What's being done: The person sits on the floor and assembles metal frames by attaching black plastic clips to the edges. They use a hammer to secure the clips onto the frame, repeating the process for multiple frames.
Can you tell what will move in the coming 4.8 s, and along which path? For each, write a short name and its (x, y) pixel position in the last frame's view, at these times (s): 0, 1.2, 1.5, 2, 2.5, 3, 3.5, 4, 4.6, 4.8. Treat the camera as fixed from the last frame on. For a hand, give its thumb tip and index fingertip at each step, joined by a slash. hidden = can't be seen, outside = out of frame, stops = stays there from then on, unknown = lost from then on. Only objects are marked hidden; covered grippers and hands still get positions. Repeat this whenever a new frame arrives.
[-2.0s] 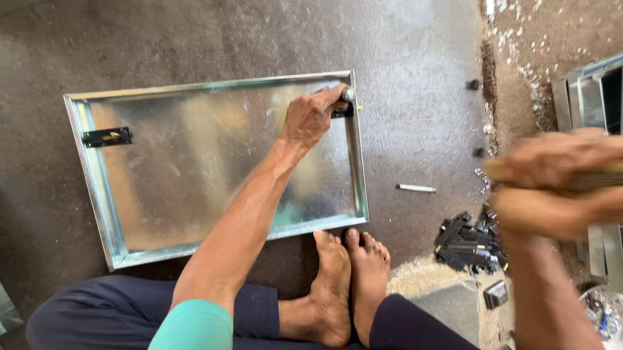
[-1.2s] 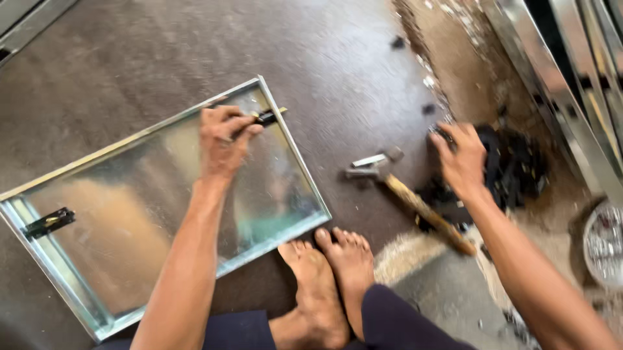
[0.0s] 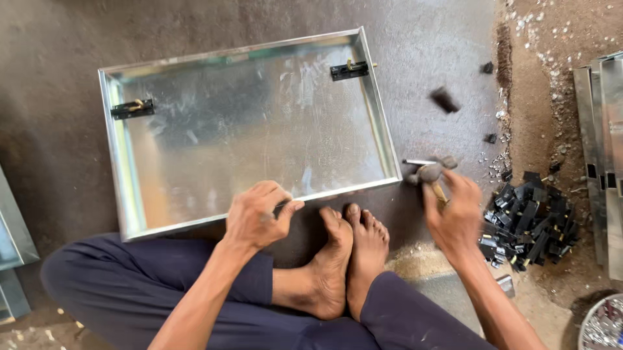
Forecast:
wooden-handled ball-peen hammer: (441, 194) (386, 136) (401, 129) (405, 125) (485, 152) (443, 168) (396, 125) (523, 117) (381, 124) (470, 81)
thin silver metal punch: (419, 162) (419, 162) (419, 162) (419, 162) (424, 116) (347, 66) (351, 81) hidden hidden hidden
dark cylindrical metal block: (445, 99) (498, 59) stops
left hand: (302, 196)/(288, 198) (347, 78)/(327, 39) (346, 74)/(329, 48) (344, 75)/(325, 45) (403, 119)/(422, 100) (347, 70)/(349, 69) (345, 83)/(352, 77) (336, 75)/(313, 30) stops
right hand: (426, 190)/(443, 172) (400, 176)/(400, 197) (412, 179)/(409, 198) (407, 173)/(404, 191) (472, 209)/(453, 221) (449, 214)/(438, 234) (414, 172)/(416, 198) (443, 175)/(426, 188) (397, 158)/(397, 180) (455, 168)/(434, 180)

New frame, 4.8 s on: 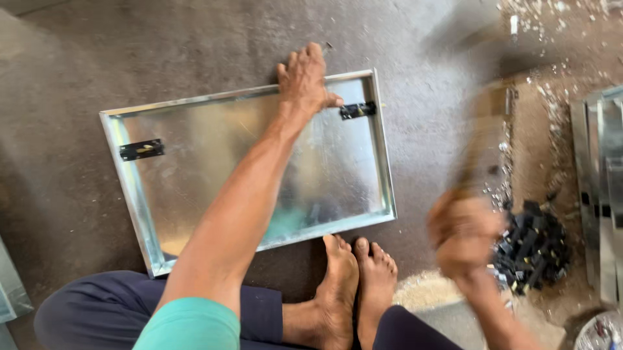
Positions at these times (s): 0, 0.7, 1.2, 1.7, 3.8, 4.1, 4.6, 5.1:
shiny sheet-metal tray frame: (253, 170) (253, 170) (253, 170) (253, 170) outside outside outside hidden
wooden-handled ball-peen hammer: (482, 136) (475, 246) (420, 167) (414, 151) (444, 238) stops
left hand: (344, 108)/(320, 63) (375, 125)/(345, 114) (358, 121)/(341, 104) (356, 126)/(339, 100) outside outside outside (116, 227)/(102, 229)
right hand: (466, 219)/(442, 226) (475, 279)/(462, 297) (439, 178)/(428, 208) (432, 166)/(429, 195) (355, 208)/(354, 198) (355, 208)/(355, 201) (338, 248)/(336, 240) (364, 316)/(360, 301)

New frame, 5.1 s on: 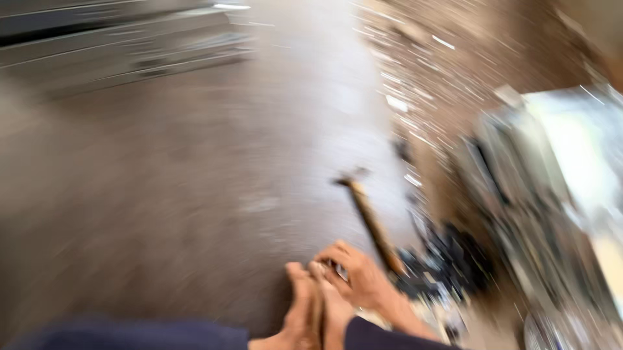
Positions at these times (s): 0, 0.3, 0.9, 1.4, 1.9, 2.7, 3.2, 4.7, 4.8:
shiny sheet-metal tray frame: (582, 160) (582, 160) outside (249, 181) (239, 198) (218, 195) stops
black latch clip with brass pin: hidden hidden hidden hidden hidden (400, 261) (292, 205) (305, 217) (308, 218)
left hand: (131, 201)/(118, 203) (211, 243)/(203, 238) (395, 304)/(380, 260) (245, 266)/(238, 273) (285, 255)/(278, 253) (385, 254)/(387, 254) (299, 223)/(291, 206) (293, 223)/(299, 218) (297, 224)/(301, 216)
right hand: (326, 271)/(322, 256) (618, 227)/outside (380, 286)/(372, 270) (387, 244)/(399, 226) (445, 282)/(454, 270) (421, 285)/(420, 286) (431, 234)/(432, 233) (323, 244)/(323, 238) (328, 233)/(326, 227)

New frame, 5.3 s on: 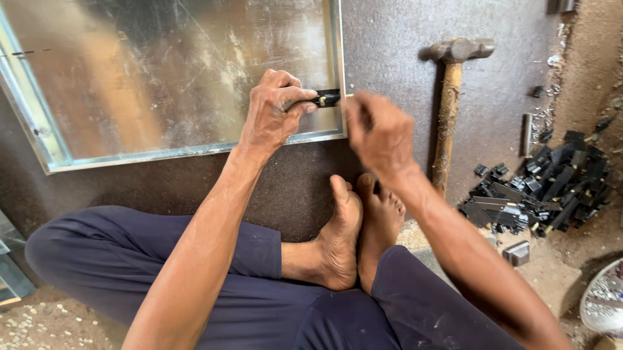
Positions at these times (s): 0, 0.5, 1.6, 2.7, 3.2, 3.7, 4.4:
wooden-handled ball-peen hammer: (447, 119) (447, 119) (384, 118) (433, 246) (473, 166) (488, 173) (453, 191)
black latch clip with brass pin: (325, 98) (342, 87) (342, 86) (344, 97) stops
thin silver metal punch: (527, 134) (527, 134) (527, 134) (540, 86) (352, 82) (343, 83) hidden
dark cylindrical metal block: (565, 6) (565, 6) (565, 6) (565, 6) (565, 6) (565, 6) outside
left hand: (317, 108)/(316, 93) (334, 101)/(332, 86) (330, 94)/(324, 94) (513, 108)/(545, 96) (349, 86)/(356, 73) (335, 88)/(351, 73) (597, 6)/(555, 10)
right hand: (342, 103)/(354, 88) (354, 97)/(364, 92) (395, 160)/(397, 175) (431, 269)/(430, 274) (464, 222)/(450, 234) (449, 209)/(441, 208) (434, 226)/(435, 228)

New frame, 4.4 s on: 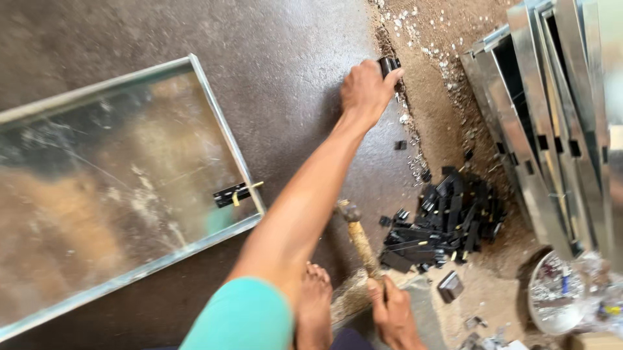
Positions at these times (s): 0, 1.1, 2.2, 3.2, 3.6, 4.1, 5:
shiny sheet-metal tray frame: (107, 194) (107, 194) (107, 194) (107, 194) (12, 235) (83, 223) (58, 236)
wooden-handled ball-peen hammer: (364, 251) (387, 287) (376, 295) outside outside (352, 263) (288, 259)
black latch clip with brass pin: (233, 194) (233, 194) (233, 194) (233, 194) (187, 156) (202, 197) (202, 197)
short thick dark steel punch: hidden (236, 197) (303, 260) stops
dark cylindrical metal block: (386, 67) hidden hidden hidden (211, 223) hidden hidden
left hand: (399, 74)/(375, 82) (220, 201)/(229, 186) (233, 233)/(224, 217) (233, 263)/(201, 226) (164, 236)/(134, 242) (207, 238)/(192, 234) (240, 258)/(239, 244)
right hand: (372, 283)/(378, 281) (408, 259)/(403, 284) (397, 282)/(411, 286) (323, 254)/(322, 246) (220, 211)/(217, 202) (388, 276)/(403, 267) (338, 271)/(344, 286)

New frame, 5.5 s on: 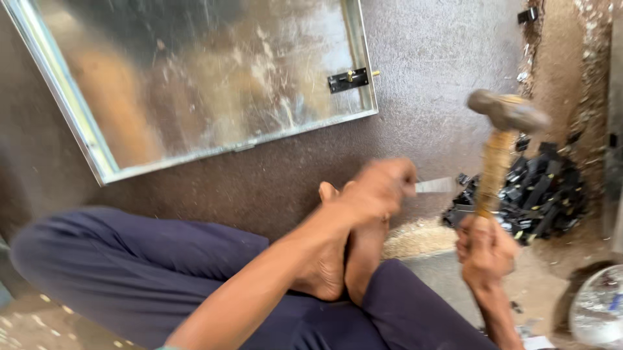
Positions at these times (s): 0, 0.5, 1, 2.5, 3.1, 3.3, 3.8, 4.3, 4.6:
shiny sheet-metal tray frame: (200, 68) (200, 68) (200, 68) (200, 68) outside outside (163, 53) stops
wooden-handled ball-peen hammer: (494, 173) (418, 174) (386, 153) (434, 193) (443, 224) (443, 224) (437, 178) (393, 122) (432, 159)
thin silver metal punch: (431, 186) (335, 70) (336, 86) (382, 230) stops
left hand: (399, 184)/(408, 175) (339, 76)/(339, 75) (326, 88)/(340, 80) (324, 82)/(301, 69) (185, 70)/(146, 24) outside (259, 125)/(249, 50) (274, 123)/(272, 31) (270, 121)/(271, 28)
right hand: (477, 217)/(461, 221) (428, 214)/(419, 231) (418, 196)/(412, 204) (438, 214)/(450, 210) (300, 179)/(323, 131) (342, 175)/(352, 148) (437, 206)/(447, 196) (409, 118)/(413, 142) (425, 161)/(409, 175)

